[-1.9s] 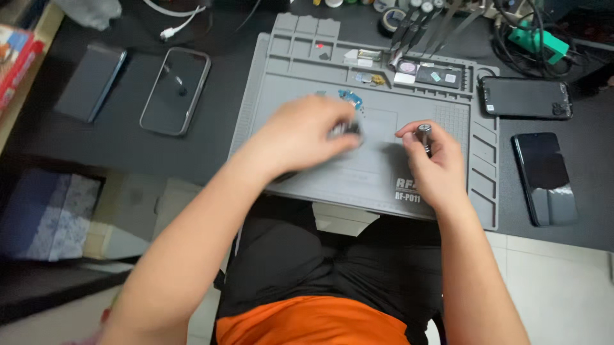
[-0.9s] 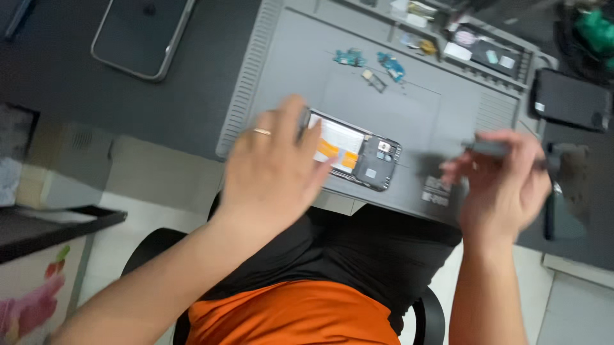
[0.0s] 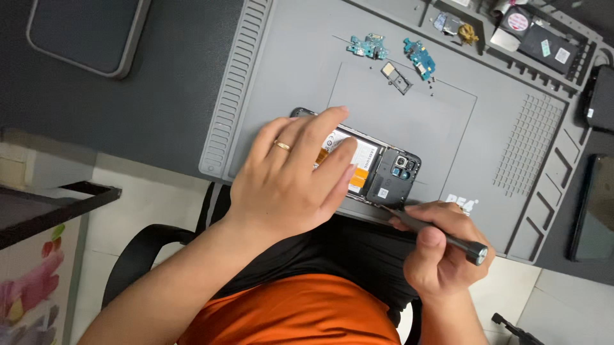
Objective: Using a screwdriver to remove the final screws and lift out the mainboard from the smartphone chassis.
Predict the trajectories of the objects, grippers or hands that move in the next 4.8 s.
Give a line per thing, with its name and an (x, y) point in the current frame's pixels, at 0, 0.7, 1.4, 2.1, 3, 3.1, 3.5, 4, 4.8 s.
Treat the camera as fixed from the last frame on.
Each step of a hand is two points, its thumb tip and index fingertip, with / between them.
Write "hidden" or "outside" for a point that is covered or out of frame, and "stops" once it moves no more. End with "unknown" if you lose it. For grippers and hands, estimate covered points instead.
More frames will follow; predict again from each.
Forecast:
gray precision screwdriver: (434, 233) hidden hidden (299, 228) (328, 214) (327, 216) (325, 212) (320, 211) (310, 210)
left hand: (348, 162)/(347, 148) (247, 205)/(250, 197) (252, 218)/(262, 195) (275, 234)/(265, 214) (259, 217)/(258, 226) (261, 217)/(260, 222) (264, 217)/(262, 220) (260, 222)/(264, 226) (259, 224)/(267, 223)
right hand: (433, 232)/(418, 218) (268, 239)/(288, 231) (298, 249)/(283, 234) (298, 237)/(297, 230) (319, 223)/(326, 219) (316, 226)/(324, 223) (313, 219)/(320, 218) (304, 226)/(303, 217) (302, 228)/(294, 193)

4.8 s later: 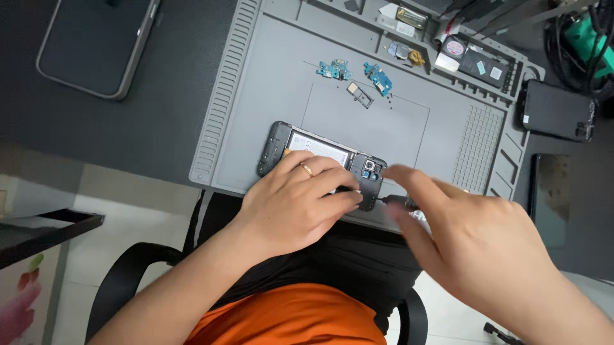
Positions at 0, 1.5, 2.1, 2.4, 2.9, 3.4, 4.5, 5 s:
gray precision screwdriver: (411, 203) (416, 213) (412, 221) (412, 219) (409, 217) (406, 215) (430, 205) (427, 195)
left hand: (346, 201)/(356, 204) (359, 196)/(346, 202) (358, 196)/(346, 202) (358, 196)/(349, 199) (358, 196)/(347, 200) (357, 196)/(345, 200) (357, 198)/(347, 202) (352, 194)/(351, 197)
right hand: (396, 219)/(396, 181) (408, 219)/(405, 215) (401, 226)/(401, 221) (398, 220)/(405, 220) (411, 229)/(382, 204) (393, 229)/(395, 202) (414, 216)/(412, 206) (410, 204)/(411, 201)

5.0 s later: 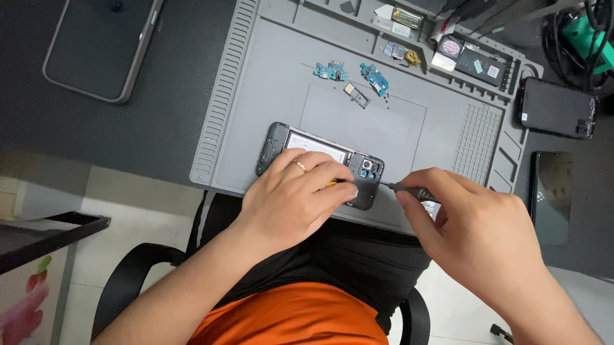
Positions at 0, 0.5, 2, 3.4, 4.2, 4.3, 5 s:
gray precision screwdriver: (422, 194) (421, 190) (408, 194) (408, 167) (400, 160) (403, 153) (401, 151)
left hand: (347, 193)/(347, 196) (341, 188)/(348, 196) (342, 191)/(349, 196) (346, 175)/(343, 178) stops
right hand: (405, 202)/(406, 199) (402, 193)/(412, 195) (403, 205)/(395, 192) (393, 177)/(397, 170) (387, 168)/(390, 160) (383, 158)/(398, 158) (390, 156)/(383, 128)

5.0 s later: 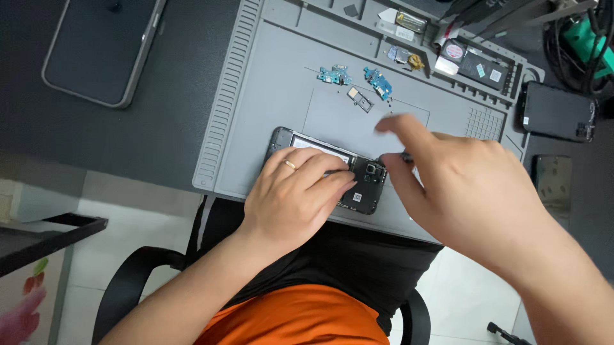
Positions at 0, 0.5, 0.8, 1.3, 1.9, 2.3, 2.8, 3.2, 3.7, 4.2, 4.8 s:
gray precision screwdriver: (406, 158) (411, 172) (416, 166) (466, 182) (459, 189) (453, 183) (453, 176) (449, 178) (451, 179) (452, 182) (446, 170)
left hand: (349, 181)/(348, 182) (344, 180)/(351, 182) (353, 178)/(353, 178) (347, 112)/(345, 112) (199, 217)/(196, 217) (139, 78)/(162, 64) (137, 124)/(144, 128) (170, 146)/(178, 147) (172, 177)/(165, 168) (314, 271)/(320, 254) (344, 212)/(344, 171)
right hand: (395, 163)/(388, 134) (403, 185)/(398, 175) (405, 180)/(405, 173) (458, 180)/(460, 178) (454, 185)/(456, 184) (454, 182)/(454, 181) (452, 174)/(453, 173) (445, 178)/(447, 176) (444, 180)/(448, 176) (453, 181)/(453, 181) (429, 174)/(434, 160)

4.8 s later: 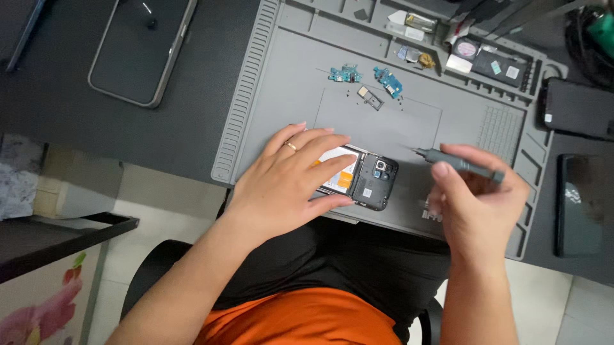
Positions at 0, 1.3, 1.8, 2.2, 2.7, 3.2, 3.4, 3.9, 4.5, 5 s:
gray precision screwdriver: (457, 163) (437, 152) (434, 152) (432, 156) (430, 155) (426, 163) (432, 165) (451, 154) (453, 151) (482, 155)
left hand: (351, 205)/(351, 164) outside unknown
right hand: (438, 167)/(444, 154) (425, 154)/(426, 149) (420, 153)/(421, 149) (419, 157)/(421, 152) (415, 157)/(418, 153) (412, 167)/(416, 161) (421, 167)/(421, 162) (438, 155)/(437, 150) (442, 152)/(440, 150) (483, 153)/(471, 154)

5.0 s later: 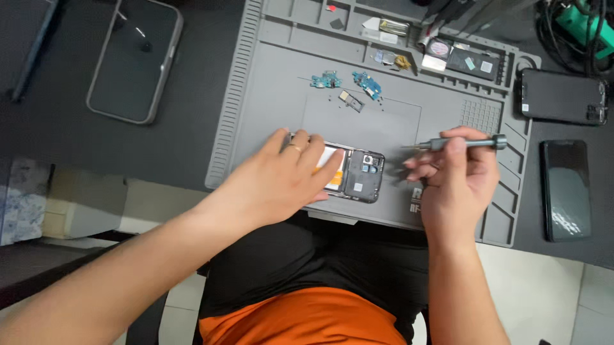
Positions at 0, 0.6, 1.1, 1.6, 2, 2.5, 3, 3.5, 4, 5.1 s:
opened smartphone chassis with orange ribbon cable: (330, 170) (346, 109) (342, 116) (333, 172) stops
gray precision screwdriver: (458, 144) (478, 144) (477, 143) (472, 143) (460, 142) (465, 180) (477, 209) (399, 232) (389, 227) (368, 240)
left hand: (326, 198)/(336, 156) (344, 115)/(328, 106) (336, 124)/(326, 119) (326, 194)/(337, 164) (303, 192)/(300, 144) (305, 192)/(298, 142) (313, 193)/(304, 158) (348, 180)/(357, 167) (340, 177)/(358, 165) (345, 185)/(359, 164)
right hand: (457, 142)/(448, 144) (486, 143)/(473, 143) (486, 141)/(471, 143) (479, 141)/(465, 144) (465, 140)/(453, 143) (480, 170)/(456, 194) (484, 214)/(467, 206) (391, 238)/(393, 220) (381, 231)/(380, 211) (362, 248)/(364, 227)

